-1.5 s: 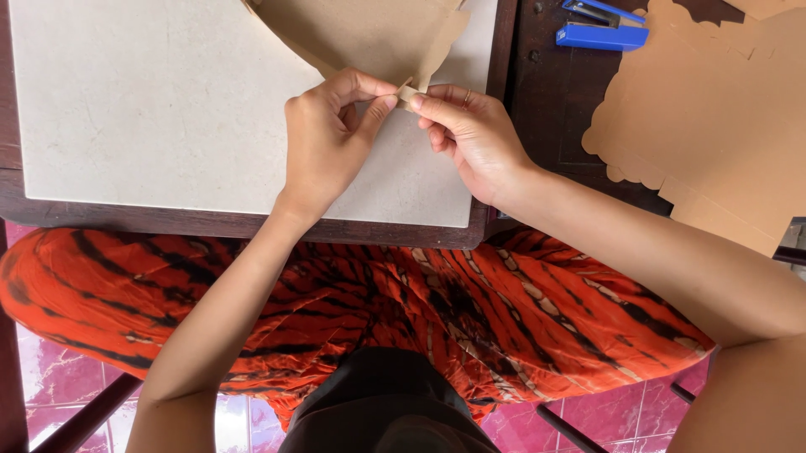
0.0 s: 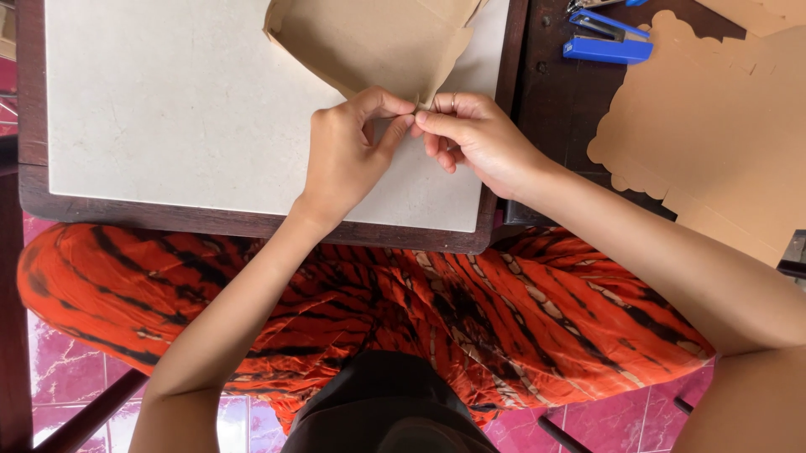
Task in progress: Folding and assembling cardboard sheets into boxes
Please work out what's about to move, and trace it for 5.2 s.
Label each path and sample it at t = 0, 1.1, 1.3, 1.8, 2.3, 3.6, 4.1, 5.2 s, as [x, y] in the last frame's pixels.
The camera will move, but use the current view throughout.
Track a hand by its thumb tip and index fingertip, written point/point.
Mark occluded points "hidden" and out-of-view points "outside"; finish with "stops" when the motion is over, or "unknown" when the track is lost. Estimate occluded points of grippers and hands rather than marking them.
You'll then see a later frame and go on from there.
brown cardboard box: [371, 38] [371, 40] [371, 39] [366, 37] [374, 44] [421, 41] [420, 42] [415, 11]
left hand: [409, 116]/[412, 114] [394, 126]/[418, 103] [389, 131]/[418, 103] [391, 134]/[424, 102] [411, 132]/[420, 97] [348, 78]/[310, 47] [336, 100]/[313, 47] [339, 71]/[279, 43]
right hand: [414, 115]/[417, 134] [420, 112]/[410, 134] [419, 110]/[407, 131] [416, 107]/[406, 130] [430, 129]/[428, 120] [540, 94]/[512, 68] [520, 88]/[519, 56] [485, 65]/[530, 73]

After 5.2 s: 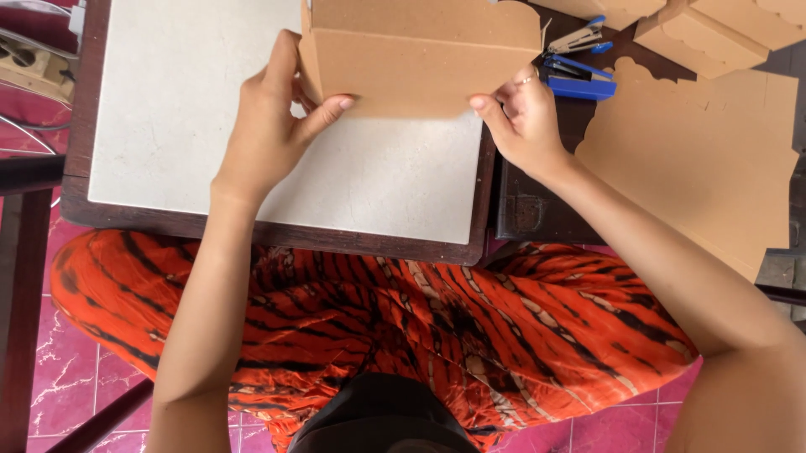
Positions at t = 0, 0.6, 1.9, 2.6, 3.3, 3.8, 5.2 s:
brown cardboard box: [416, 53] [428, 84] [404, 120] [404, 119] [403, 126] [401, 127] [406, 135]
left hand: [352, 98]/[305, 75] [378, 103]/[342, 38] [340, 74]/[335, 83] [338, 71]/[315, 63] [329, 64]/[318, 72] [334, 63]/[344, 70] [368, 120]/[370, 43]
right hand: [474, 98]/[513, 104] [492, 94]/[501, 68] [470, 98]/[468, 95] [473, 97]/[463, 88] [478, 90]/[459, 88] [473, 95]/[462, 90] [439, 135]/[428, 79]

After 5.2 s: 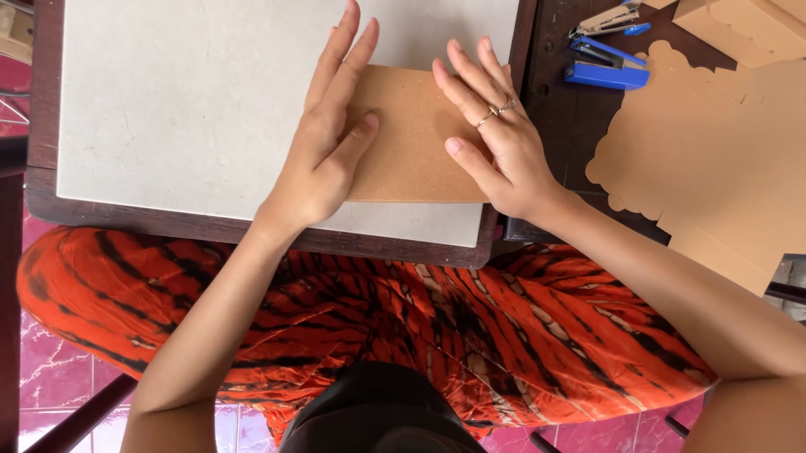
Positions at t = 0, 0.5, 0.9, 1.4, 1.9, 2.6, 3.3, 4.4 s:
brown cardboard box: [413, 135] [420, 146] [416, 150] [434, 106] [434, 89] [402, 78] [378, 59] hidden
left hand: [370, 117]/[374, 28] [371, 124]/[376, 27] [374, 115]/[388, 44] [425, 173]/[426, 136] [373, 113]/[360, 54] [401, 162]/[376, 34] [367, 166]/outside unknown
right hand: [451, 135]/[441, 70] [487, 151]/[464, 87] [470, 150]/[442, 108] [476, 109]/[474, 49] [517, 85]/[521, 39] [463, 139]/[473, 45] [472, 136]/[480, 63] unknown

